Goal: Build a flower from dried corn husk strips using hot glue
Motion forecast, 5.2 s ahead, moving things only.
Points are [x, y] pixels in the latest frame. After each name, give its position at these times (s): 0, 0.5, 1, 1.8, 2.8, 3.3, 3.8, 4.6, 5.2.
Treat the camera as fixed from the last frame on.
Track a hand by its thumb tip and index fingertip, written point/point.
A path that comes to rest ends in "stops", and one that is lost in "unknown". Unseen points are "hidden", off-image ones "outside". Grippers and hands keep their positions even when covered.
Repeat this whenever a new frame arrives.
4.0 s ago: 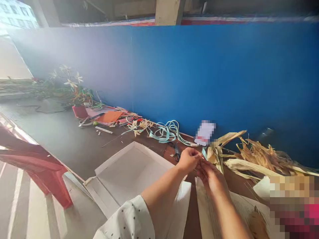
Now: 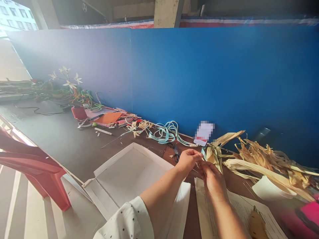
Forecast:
corn husk flower on a thin stem: [199, 163] [201, 163] [204, 163] [205, 164] [205, 161] [205, 160] [206, 162] [208, 169] [210, 167]
left hand: [204, 154]/[200, 157] [206, 153]/[204, 158] [207, 156]/[207, 159] [209, 159]/[208, 162] [206, 157]/[204, 157] [205, 156]/[204, 157] [203, 151]/[201, 153] [205, 156]/[203, 159] [205, 157]/[204, 160]

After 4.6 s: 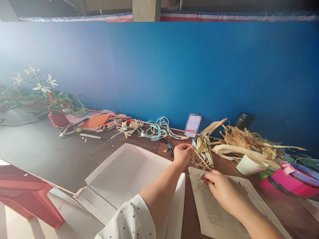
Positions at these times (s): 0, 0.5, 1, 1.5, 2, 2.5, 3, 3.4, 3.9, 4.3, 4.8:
small corn husk strip: hidden hidden [208, 148] [206, 150] [206, 151] [205, 151] [203, 152] [203, 153] [204, 154] [204, 155] [204, 152]
left hand: [195, 146]/[194, 149] [196, 147]/[195, 150] [200, 148]/[198, 152] [202, 151]/[199, 154] [202, 151]/[199, 153] [202, 152]/[199, 153] [198, 153]/[201, 154] [200, 155]/[199, 156] [202, 160]/[201, 160] [202, 158]/[201, 159] [202, 151]/[199, 154]
right hand: [210, 180]/[205, 183] [208, 183]/[202, 184] [203, 149]/[205, 149] unknown

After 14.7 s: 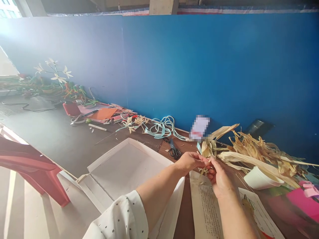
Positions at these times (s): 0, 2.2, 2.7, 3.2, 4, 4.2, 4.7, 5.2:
corn husk flower on a thin stem: [206, 165] [210, 168] [213, 166] stops
yellow hot glue gun: [250, 210] hidden hidden [247, 196] [243, 195] stops

